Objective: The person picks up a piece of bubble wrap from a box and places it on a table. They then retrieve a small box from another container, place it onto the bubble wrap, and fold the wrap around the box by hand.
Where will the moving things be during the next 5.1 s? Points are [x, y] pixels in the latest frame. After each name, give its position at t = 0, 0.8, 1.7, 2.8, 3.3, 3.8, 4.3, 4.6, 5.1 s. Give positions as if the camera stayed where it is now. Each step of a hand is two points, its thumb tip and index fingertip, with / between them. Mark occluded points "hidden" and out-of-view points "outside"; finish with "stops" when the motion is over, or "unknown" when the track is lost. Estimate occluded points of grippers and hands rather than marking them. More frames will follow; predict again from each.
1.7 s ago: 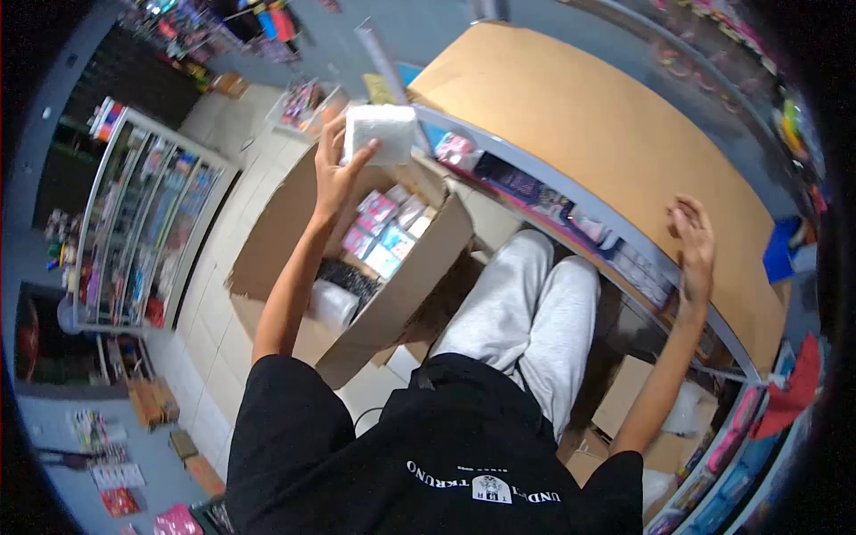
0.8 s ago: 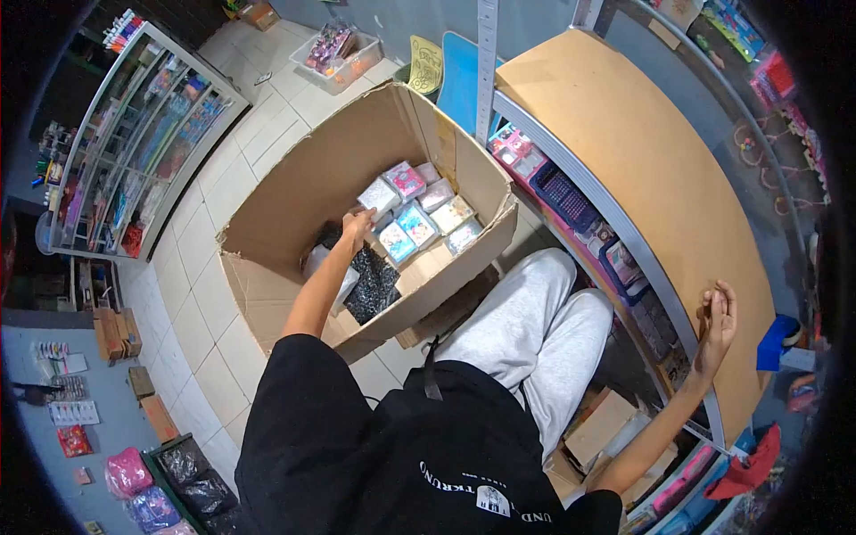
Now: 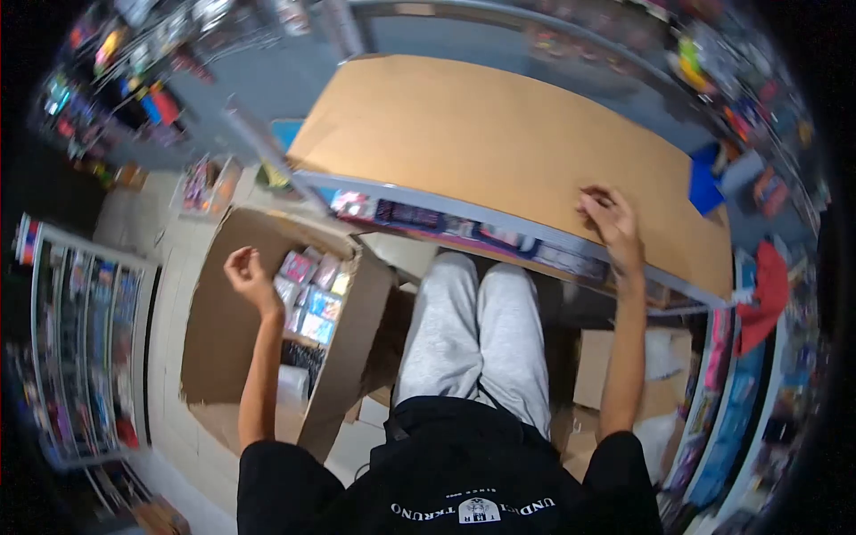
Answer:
clear bubble wrap sheet: [524, 209] [659, 367] hidden hidden [652, 364] [674, 366] [621, 238] [553, 172] [558, 174]
left hand: [254, 253]/[244, 250] [597, 219]/[602, 185] [593, 222]/[591, 186] [593, 221]/[592, 187] [595, 217]/[596, 188] [650, 346]/[655, 298] [600, 197]/[585, 210] [522, 141]/[510, 116] [594, 179]/[608, 163]
right hand: [586, 198]/[581, 190] [642, 349]/[645, 347] [666, 388]/[677, 387] [649, 360]/[652, 364] [686, 376]/[682, 371] [701, 382]/[697, 345] [676, 236]/[684, 222] [601, 170]/[606, 156] [621, 183]/[617, 175]

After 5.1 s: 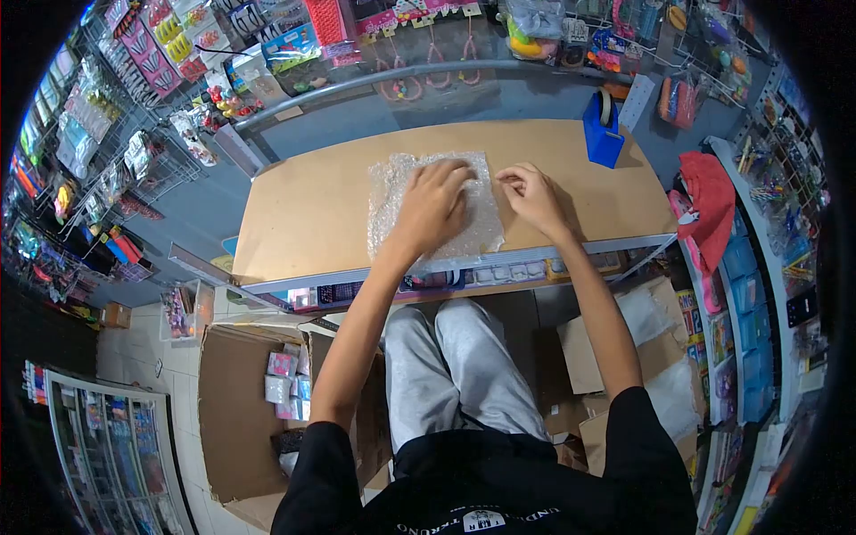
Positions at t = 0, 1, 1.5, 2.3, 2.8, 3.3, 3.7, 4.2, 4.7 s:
left hand: [464, 198]/[470, 178] [484, 196]/[485, 185] [483, 197]/[485, 186] [483, 192]/[484, 182] [481, 194]/[482, 183] [482, 184]/[478, 169] [489, 189]/[479, 177] [491, 189]/[479, 178] [437, 180]/[451, 169]
right hand: [506, 184]/[500, 178] [498, 191]/[497, 190] [501, 190]/[500, 191] [507, 187]/[503, 196] [512, 182]/[511, 186] [534, 186]/[522, 188] [535, 285]/[524, 281] [551, 269]/[540, 261] [505, 328]/[502, 325]

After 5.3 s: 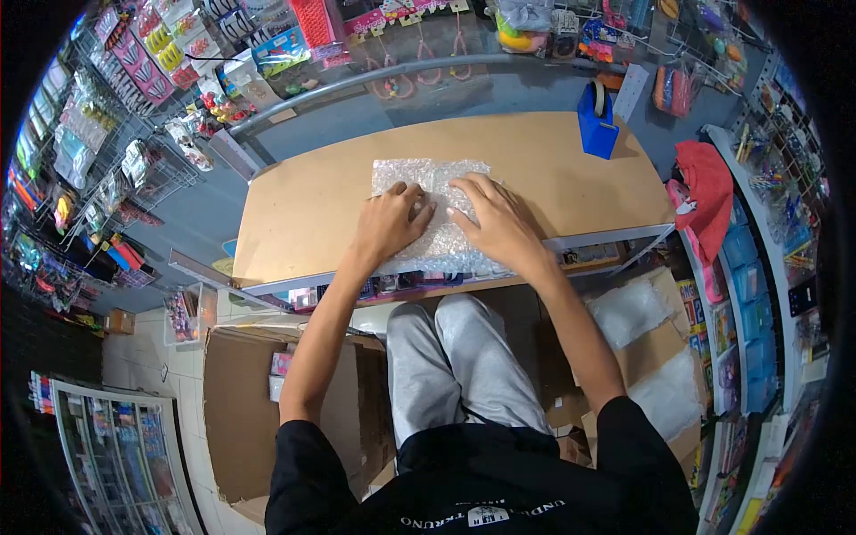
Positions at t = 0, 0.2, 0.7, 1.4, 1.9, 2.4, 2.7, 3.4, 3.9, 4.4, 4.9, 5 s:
clear bubble wrap sheet: [435, 214] [434, 211] [438, 202] [455, 203] stops
left hand: [430, 207]/[419, 199] [430, 213]/[417, 191] [439, 217]/[418, 174] [437, 217]/[425, 193] [424, 212]/[426, 191] [429, 211]/[427, 194] [428, 210]/[423, 192] [424, 209]/[422, 190] [424, 208]/[421, 189] [427, 212]/[423, 193] [437, 217]/[429, 196] [439, 219]/[432, 197]
right hand: [456, 215]/[459, 187] [460, 216]/[459, 178] [457, 218]/[461, 178] [485, 343]/[484, 332] [595, 445]/[594, 443] [585, 496]/[586, 497] [597, 492]/[597, 493] [603, 469]/[617, 474] [607, 484]/[610, 487] [541, 533]/outside [556, 513]/[550, 528] [556, 513]/[548, 526]

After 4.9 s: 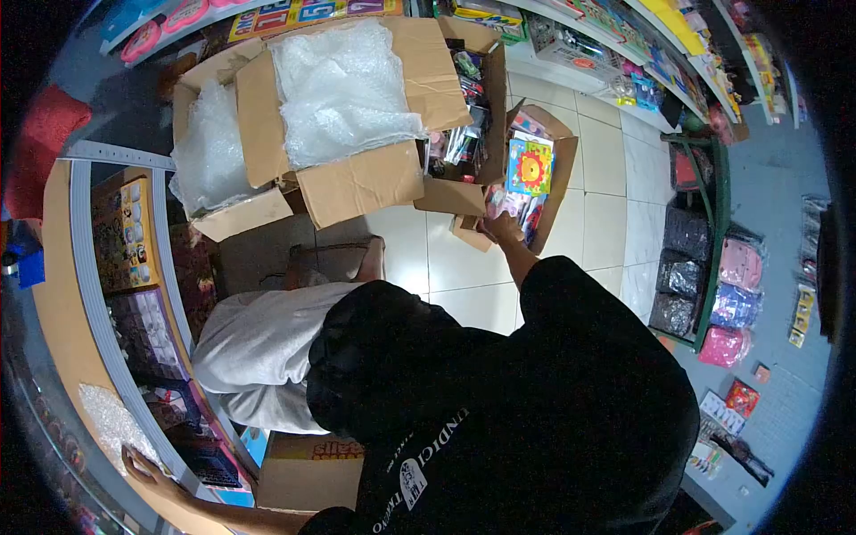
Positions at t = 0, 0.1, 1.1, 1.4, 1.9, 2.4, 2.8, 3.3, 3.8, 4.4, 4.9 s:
clear bubble wrap sheet: [118, 428] [118, 428] [118, 428] [118, 428] [118, 428] [118, 428] [118, 428] [118, 428] [126, 456] [125, 470] [125, 470]
small white box with printed text: hidden hidden hidden hidden hidden [546, 197] [562, 167] [270, 221] [108, 450] [118, 451] [120, 455]
left hand: [132, 455]/[123, 447] [133, 456]/[123, 447] [134, 456]/[126, 447] [133, 454]/[125, 447] [135, 456]/[125, 448] [135, 455]/[125, 447] [138, 455]/[123, 447] [140, 450]/[125, 447] [138, 464]/[126, 459] [143, 464]/[128, 466] [137, 465]/[114, 466]
right hand: [481, 216]/[502, 219] [484, 211]/[502, 217] [481, 233]/[490, 240] [490, 228]/[496, 219] [501, 230]/[507, 229] [558, 197]/[556, 195] [573, 153]/[554, 148] [248, 206]/[232, 198] [96, 449]/[89, 440] [131, 450]/[100, 440] [132, 449]/[103, 440]

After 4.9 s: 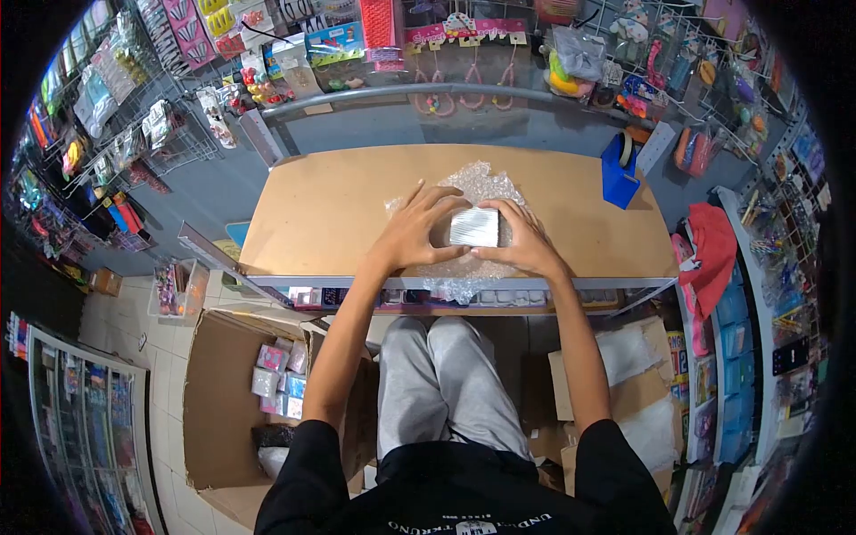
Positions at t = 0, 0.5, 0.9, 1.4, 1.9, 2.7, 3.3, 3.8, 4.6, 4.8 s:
clear bubble wrap sheet: [468, 227] [469, 232] [469, 231] [464, 243] [464, 244] [464, 241] [462, 224] [466, 225] [473, 242] [465, 245]
left hand: [462, 248]/[467, 208] [464, 250]/[470, 213] [464, 250]/[467, 220] [463, 249]/[459, 225] [462, 249]/[465, 219] [455, 244]/[463, 235] [459, 226]/[458, 202] [463, 221]/[448, 188] [458, 232]/[464, 220] [459, 244]/[470, 224]
right hand: [477, 254]/[485, 205] [494, 184]/[514, 170] [483, 185]/[491, 178] [488, 229]/[493, 226] [484, 263]/[486, 229] [474, 279]/[474, 255] [485, 224]/[495, 223] [486, 227]/[499, 220] [485, 236]/[495, 231] [480, 241]/[494, 241]

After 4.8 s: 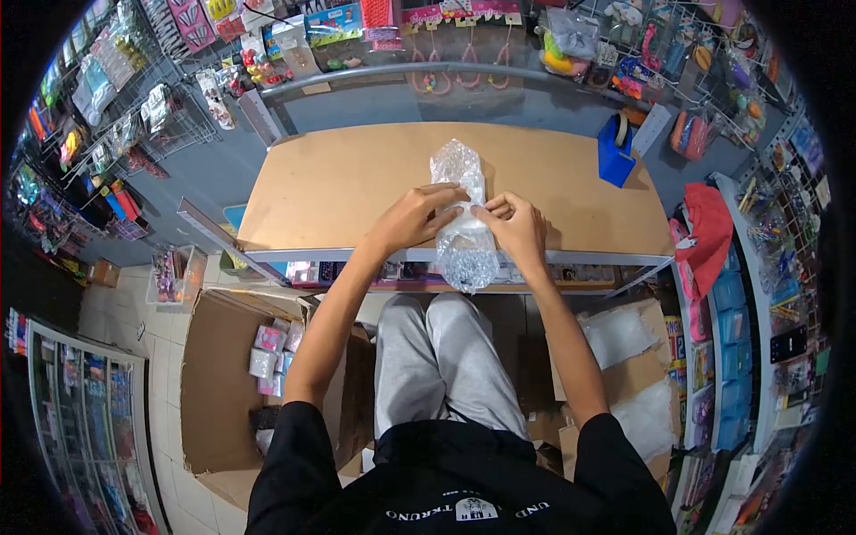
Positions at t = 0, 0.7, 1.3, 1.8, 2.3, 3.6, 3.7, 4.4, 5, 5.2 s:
clear bubble wrap sheet: [461, 215] [462, 218] [460, 215] [459, 208] [457, 196] [458, 192] [457, 192] [461, 196] [461, 189] [461, 174]
small white box with printed text: [461, 211] [462, 214] [461, 211] [460, 208] [459, 207] [460, 207] [461, 207] [465, 209] [464, 199] [464, 181]
right hand: [476, 212]/[490, 213] [495, 217]/[497, 211] [489, 264]/[481, 238] [490, 245]/[486, 235] [478, 216]/[487, 211] [485, 203]/[478, 194] [485, 203]/[474, 192] [488, 203]/[471, 188] [472, 220]/[467, 184] [471, 197]/[469, 176]

